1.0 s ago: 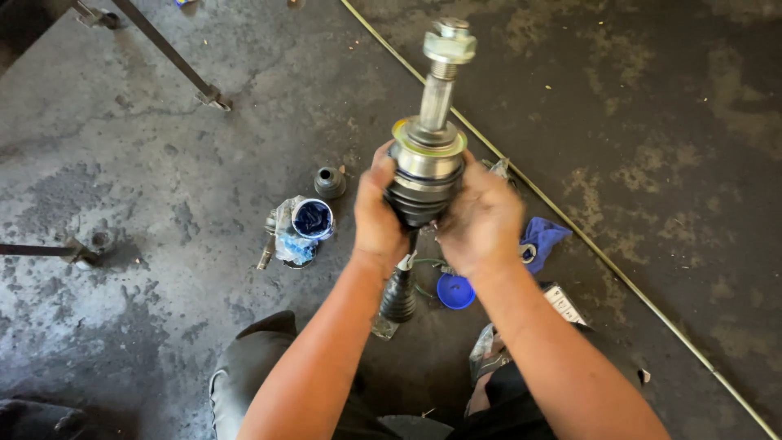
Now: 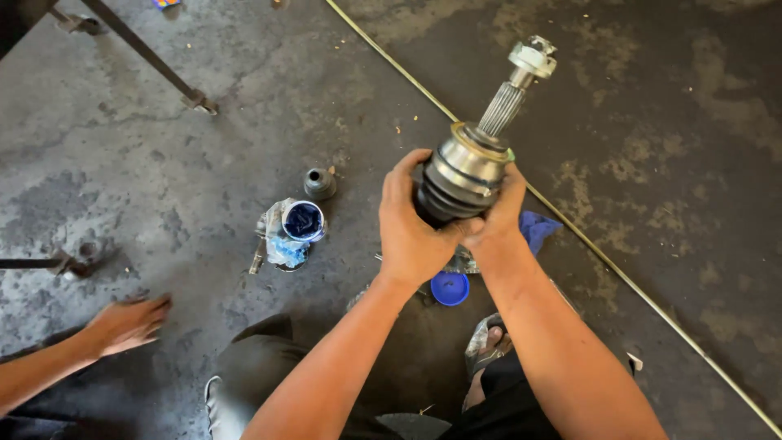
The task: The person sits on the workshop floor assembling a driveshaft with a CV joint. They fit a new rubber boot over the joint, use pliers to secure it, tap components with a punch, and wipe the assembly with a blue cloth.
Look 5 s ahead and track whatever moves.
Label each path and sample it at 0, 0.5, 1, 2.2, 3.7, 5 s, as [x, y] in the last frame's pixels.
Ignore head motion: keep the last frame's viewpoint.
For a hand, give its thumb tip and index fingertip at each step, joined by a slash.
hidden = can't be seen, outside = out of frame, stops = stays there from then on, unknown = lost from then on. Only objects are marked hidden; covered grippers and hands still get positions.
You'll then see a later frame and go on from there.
driveshaft with CV joint and rubber boot: [462, 175] [448, 171] [444, 171] [422, 166] [399, 170] [381, 166]
blue cloth: [536, 229] [536, 229] [536, 229] [536, 229] [517, 259] [419, 152]
left hand: [482, 226]/[427, 150] [481, 228]/[419, 144] [441, 178]/[419, 140] [459, 209]/[404, 139] [438, 211]/[380, 151] [421, 203]/[370, 145]
right hand: [507, 139]/[477, 138] [482, 142]/[466, 143] [481, 174]/[465, 147] [509, 262]/[513, 267] [540, 257]/[550, 263] [422, 167]/[421, 148]

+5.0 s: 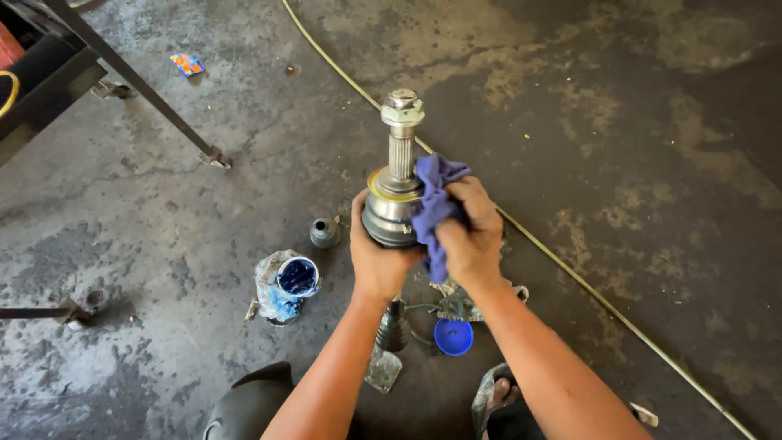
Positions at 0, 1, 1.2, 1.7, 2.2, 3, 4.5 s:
driveshaft with CV joint and rubber boot: [395, 210] [384, 197] [385, 195] [411, 200] [409, 213] [458, 250] [421, 211]
blue cloth: [436, 205] [392, 195] [405, 192] [429, 202] [462, 217] [504, 276] [422, 229]
left hand: [431, 247]/[385, 191] [408, 219]/[369, 179] [407, 219]/[364, 181] [425, 226]/[394, 181] [445, 262]/[417, 199] [464, 312]/[463, 245] [413, 239]/[403, 210]
right hand: [434, 213]/[434, 197] [394, 221]/[387, 213] [402, 215]/[392, 205] [432, 229]/[416, 225] [450, 224]/[439, 216] [471, 190]/[449, 196] [401, 256]/[405, 232]

